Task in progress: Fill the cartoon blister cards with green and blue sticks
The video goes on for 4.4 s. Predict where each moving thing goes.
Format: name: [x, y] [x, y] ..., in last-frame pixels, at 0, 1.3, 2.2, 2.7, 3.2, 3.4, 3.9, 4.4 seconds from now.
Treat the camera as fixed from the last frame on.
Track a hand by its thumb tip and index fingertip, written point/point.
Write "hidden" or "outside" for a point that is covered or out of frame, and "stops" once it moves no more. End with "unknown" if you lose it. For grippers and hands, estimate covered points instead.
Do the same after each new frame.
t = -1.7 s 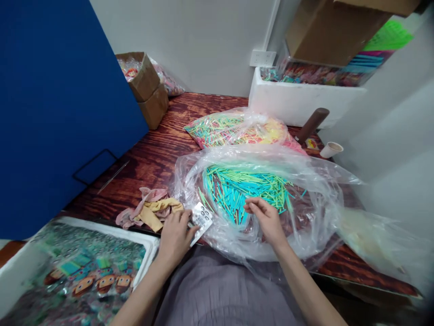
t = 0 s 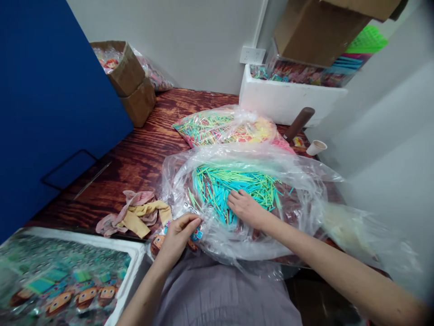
cartoon-printed clear packet: [194, 235] [187, 233] [201, 232] [195, 231] [195, 232] [196, 231] [205, 234] [207, 234]
bunch of green and blue sticks: [232, 197] [230, 192] [233, 220] [233, 221] [231, 222] [232, 222] [245, 196] [224, 201]
left hand: [201, 220]/[202, 225] [192, 219]/[192, 220] [205, 219]/[205, 222] [197, 218]/[195, 219] [196, 219]/[195, 219] [198, 219]/[197, 219] [207, 222]/[210, 223] [210, 223]/[210, 220]
right hand: [232, 207]/[231, 208] [228, 195]/[227, 199] [231, 220]/[224, 220] [232, 224]/[222, 221] [231, 224]/[220, 222] [230, 223]/[220, 222] [237, 196]/[234, 196] [219, 202]/[216, 201]

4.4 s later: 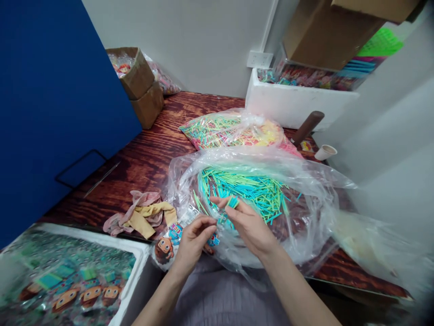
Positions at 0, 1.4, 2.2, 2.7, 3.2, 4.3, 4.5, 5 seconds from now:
cartoon-printed clear packet: [213, 238] [211, 240] [214, 240] [212, 251] [174, 186] stops
bunch of green and blue sticks: [231, 206] [219, 233] [218, 231] [213, 241] [174, 179] stops
bunch of green and blue sticks: hidden hidden hidden hidden hidden [230, 185] [234, 199] [239, 220]
left hand: [215, 227]/[216, 224] [214, 239]/[217, 236] [220, 243]/[222, 242] [221, 249]/[223, 232] [176, 169]/[175, 175] [181, 192]/[179, 188] [184, 196]/[184, 192] [242, 229]/[243, 203]
right hand: [226, 206]/[223, 204] [236, 218]/[231, 220] [237, 221]/[236, 214] [222, 239]/[216, 229] [241, 209]/[236, 208] [228, 190]/[224, 193] [232, 198]/[233, 204] [233, 222]/[226, 215]

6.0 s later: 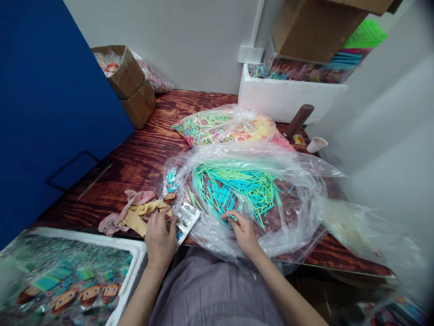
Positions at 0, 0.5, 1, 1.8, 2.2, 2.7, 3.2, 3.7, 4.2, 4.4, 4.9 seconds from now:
cartoon-printed clear packet: [180, 226] [178, 228] [182, 223] [187, 234] [187, 235] [189, 238] [197, 240] [198, 244] [203, 240] [203, 242] [194, 251]
bunch of green and blue sticks: [231, 218] [231, 218] [231, 218] [245, 201] [227, 204] [227, 206] [229, 196] [219, 207] [210, 220] [210, 229] [200, 238]
left hand: [176, 216]/[171, 209] [173, 213]/[175, 210] [182, 211]/[186, 209] [189, 219]/[193, 217] [190, 220]/[194, 219] [190, 222]/[194, 221] [201, 224]/[206, 223] [205, 226]/[208, 226] [205, 227]/[206, 220] [206, 225]/[207, 220] [203, 231]/[203, 223]
right hand: [228, 218]/[222, 219] [228, 218]/[221, 218] [228, 217]/[221, 217] [240, 203]/[236, 205] [229, 212]/[228, 215] [228, 215]/[227, 217] [227, 189]/[225, 186] [221, 195]/[219, 198] [218, 210]/[216, 194] [217, 216]/[211, 218] [211, 229]/[205, 216]

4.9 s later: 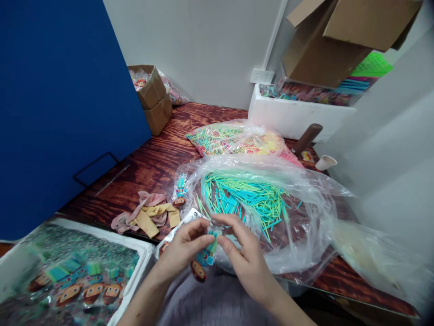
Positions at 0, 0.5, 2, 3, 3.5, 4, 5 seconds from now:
cartoon-printed clear packet: [206, 253] [181, 188] stops
cartoon-printed clear packet: [178, 234] [178, 234] [178, 234] [178, 234] [191, 230] [190, 228] [189, 234]
bunch of green and blue sticks: [212, 241] [183, 183] stops
left hand: [213, 235]/[213, 228] [182, 178]/[181, 177] [199, 211]/[202, 206] [184, 230]/[183, 225] [185, 223]/[184, 228] [180, 221]/[184, 214] [186, 220]/[185, 228]
right hand: [222, 234]/[217, 221] [239, 214]/[232, 213] [233, 209]/[231, 209] [232, 214]/[228, 217] [234, 211]/[230, 213] [233, 212]/[228, 214] [236, 209]/[233, 210]

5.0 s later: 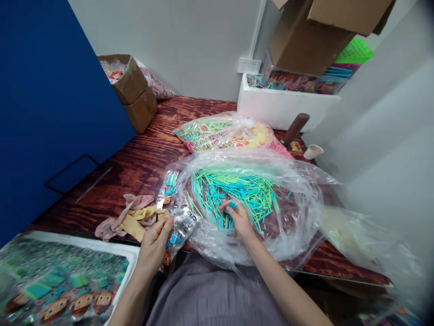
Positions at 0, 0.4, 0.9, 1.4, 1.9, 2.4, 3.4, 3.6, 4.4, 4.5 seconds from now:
cartoon-printed clear packet: [176, 237] [169, 237] [172, 240] [186, 241] [194, 246] [194, 242] [168, 227] [160, 193] [168, 187] [167, 189]
bunch of blue sticks: [231, 206] [231, 195] [219, 193] [220, 201] [210, 203] [198, 226] [174, 214] [162, 182] [170, 180] [170, 182]
left hand: [174, 221]/[175, 229] [166, 222]/[168, 226] [174, 224]/[173, 224] [187, 228]/[193, 227] [196, 229]/[203, 228] [193, 229]/[198, 222] [169, 210]/[171, 210] [159, 179]/[161, 182] [163, 185]/[162, 182] [163, 189]/[163, 185]
right hand: [227, 205]/[224, 206] [228, 196]/[228, 200] [220, 200]/[215, 196] [216, 197]/[217, 193] [210, 193]/[209, 195] [203, 214]/[201, 206] [211, 206]/[208, 209] [216, 196]/[217, 201] [216, 194]/[213, 191] [217, 194]/[213, 192]

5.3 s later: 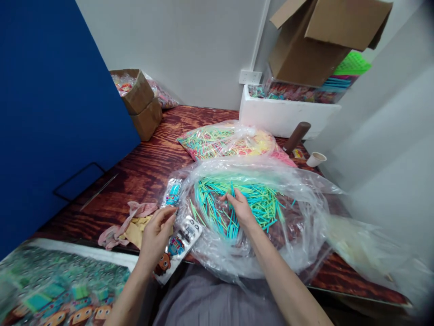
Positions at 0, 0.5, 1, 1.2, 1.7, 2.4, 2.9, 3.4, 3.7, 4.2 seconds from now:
cartoon-printed clear packet: [178, 246] [178, 246] [178, 246] [178, 246] [178, 246] [178, 246] [178, 246] [187, 235] [186, 237] [182, 240]
bunch of green and blue sticks: [231, 193] [235, 214] [227, 212] [226, 207] [228, 209] [226, 217] [228, 223] [227, 224] stops
left hand: [175, 215]/[177, 210] [175, 222]/[179, 218] [173, 228]/[176, 224] [173, 227]/[177, 223] [184, 229]/[188, 226] [228, 224]/[230, 207] [188, 232]/[187, 232] [184, 230]/[182, 232] [181, 228]/[186, 225] [177, 225]/[177, 222]
right hand: [227, 193]/[226, 196] [238, 219]/[235, 217] [226, 216]/[223, 213] [222, 209]/[223, 211] [223, 210]/[221, 210] [220, 220]/[214, 214] [223, 223]/[219, 223] [223, 224]/[218, 224] stops

